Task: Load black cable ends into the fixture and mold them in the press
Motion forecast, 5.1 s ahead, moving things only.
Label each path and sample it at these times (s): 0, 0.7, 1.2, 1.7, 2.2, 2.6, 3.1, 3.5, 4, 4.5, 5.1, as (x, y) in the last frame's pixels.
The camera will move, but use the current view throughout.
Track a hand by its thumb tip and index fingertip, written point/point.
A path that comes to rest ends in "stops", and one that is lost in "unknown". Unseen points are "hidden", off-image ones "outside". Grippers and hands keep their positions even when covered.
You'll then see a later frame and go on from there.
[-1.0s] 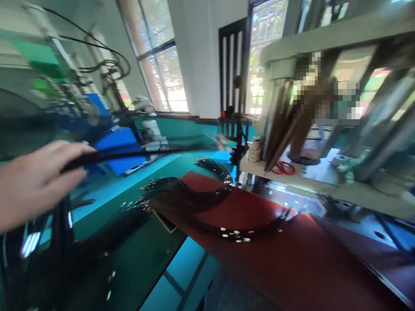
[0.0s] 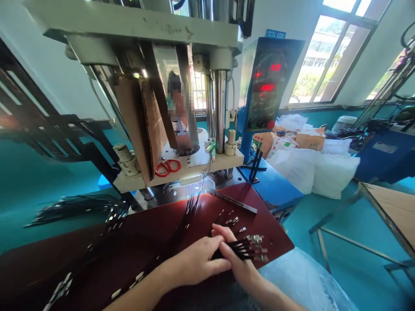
bundle of black cables: (224, 251) (231, 231) (223, 226) (229, 226) (234, 227) (232, 226) (234, 227) (233, 225) (233, 222) (233, 221) (229, 226)
metal fixture bar: (234, 202) (234, 202) (229, 203) (250, 207) (244, 209) (243, 210) (244, 210) (240, 209) (244, 211) (239, 212) (239, 214)
left hand: (227, 265)/(229, 255) (243, 233)/(241, 239) (237, 228)/(234, 227) (239, 230)/(237, 227) (243, 233)/(241, 234) (242, 232)/(242, 231) (243, 231)/(240, 234) (241, 230)/(236, 233) (242, 223)/(240, 229) (240, 225)/(239, 231) (238, 214)/(234, 219)
right hand: (223, 243)/(215, 226) (232, 207)/(222, 204) (247, 218)/(244, 214) (254, 225)/(249, 224) (251, 221)/(242, 229) (246, 221)/(239, 227) (250, 221)/(241, 229) (245, 221)/(236, 223) (249, 221)/(241, 227) (244, 221)/(235, 221) (247, 223)/(240, 214)

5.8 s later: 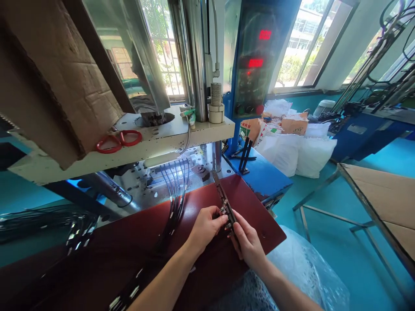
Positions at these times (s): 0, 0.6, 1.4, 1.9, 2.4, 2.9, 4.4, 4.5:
bundle of black cables: (218, 232) (214, 234) (207, 229) (208, 237) (208, 234) (203, 236) stops
left hand: (228, 215)/(224, 221) (223, 209)/(218, 214) (214, 198)/(214, 204) (221, 207)/(216, 215) (223, 209)/(214, 217) (212, 199)/(209, 211) stops

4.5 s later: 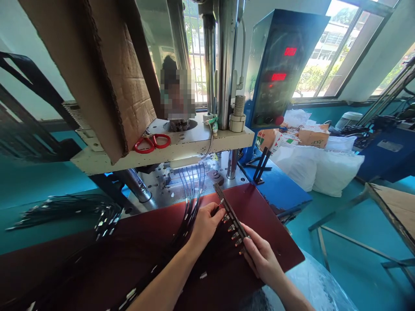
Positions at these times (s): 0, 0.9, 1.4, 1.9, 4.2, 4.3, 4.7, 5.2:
bundle of black cables: (189, 216) (189, 216) (189, 216) (189, 216) (192, 208) (200, 210) (209, 208) (203, 214)
metal fixture bar: (235, 222) (233, 222) (233, 223) (230, 223) (229, 232) stops
metal fixture bar: hidden hidden hidden hidden hidden hidden (194, 176) (212, 166)
left hand: (226, 208)/(222, 218) (221, 206)/(215, 217) (226, 229)/(219, 230) (223, 224)/(218, 228) (189, 199)/(199, 195) (193, 200)/(208, 199) (214, 195)/(223, 195) (214, 203)/(218, 208)
right hand: (244, 237)/(236, 225) (243, 239)/(235, 225) (244, 240)/(234, 227) (240, 239)/(232, 226) (205, 146)/(203, 150) (208, 148)/(206, 155) (217, 165)/(216, 169) (232, 162)/(231, 164)

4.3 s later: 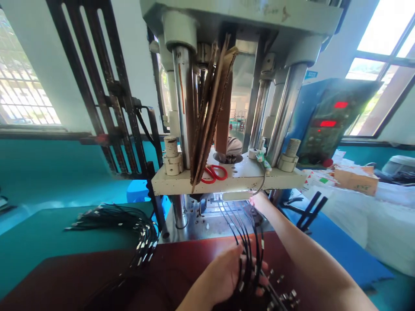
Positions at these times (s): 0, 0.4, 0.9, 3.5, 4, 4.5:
bundle of black cables: (250, 257) (268, 261) (264, 268) (241, 240) (239, 234) (240, 234)
metal fixture bar: hidden (237, 211) (253, 202) (268, 249) (285, 256) (285, 256)
left hand: (243, 242)/(256, 245) (267, 242)/(277, 244) (266, 253)/(272, 260) (243, 226)/(249, 237) (242, 223)/(247, 235) (243, 223)/(245, 236)
right hand: (247, 182)/(244, 188) (264, 204)/(261, 207) (279, 203)/(275, 204) (292, 254)/(285, 246) (231, 209)/(234, 212) (232, 208)/(234, 213)

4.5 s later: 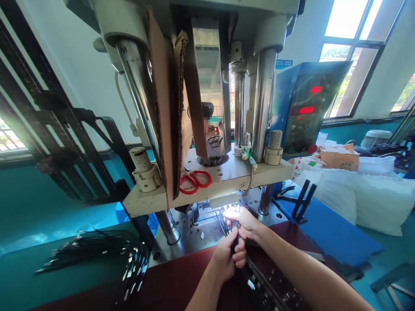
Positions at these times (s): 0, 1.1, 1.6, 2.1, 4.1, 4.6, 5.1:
bundle of black cables: (243, 292) (243, 292) (242, 305) outside (187, 247) (181, 250) (184, 248)
bundle of black cables: (234, 240) outside hidden hidden hidden hidden hidden
metal fixture bar: (266, 283) hidden hidden (273, 293) hidden hidden hidden
left hand: (237, 226)/(241, 239) outside unknown

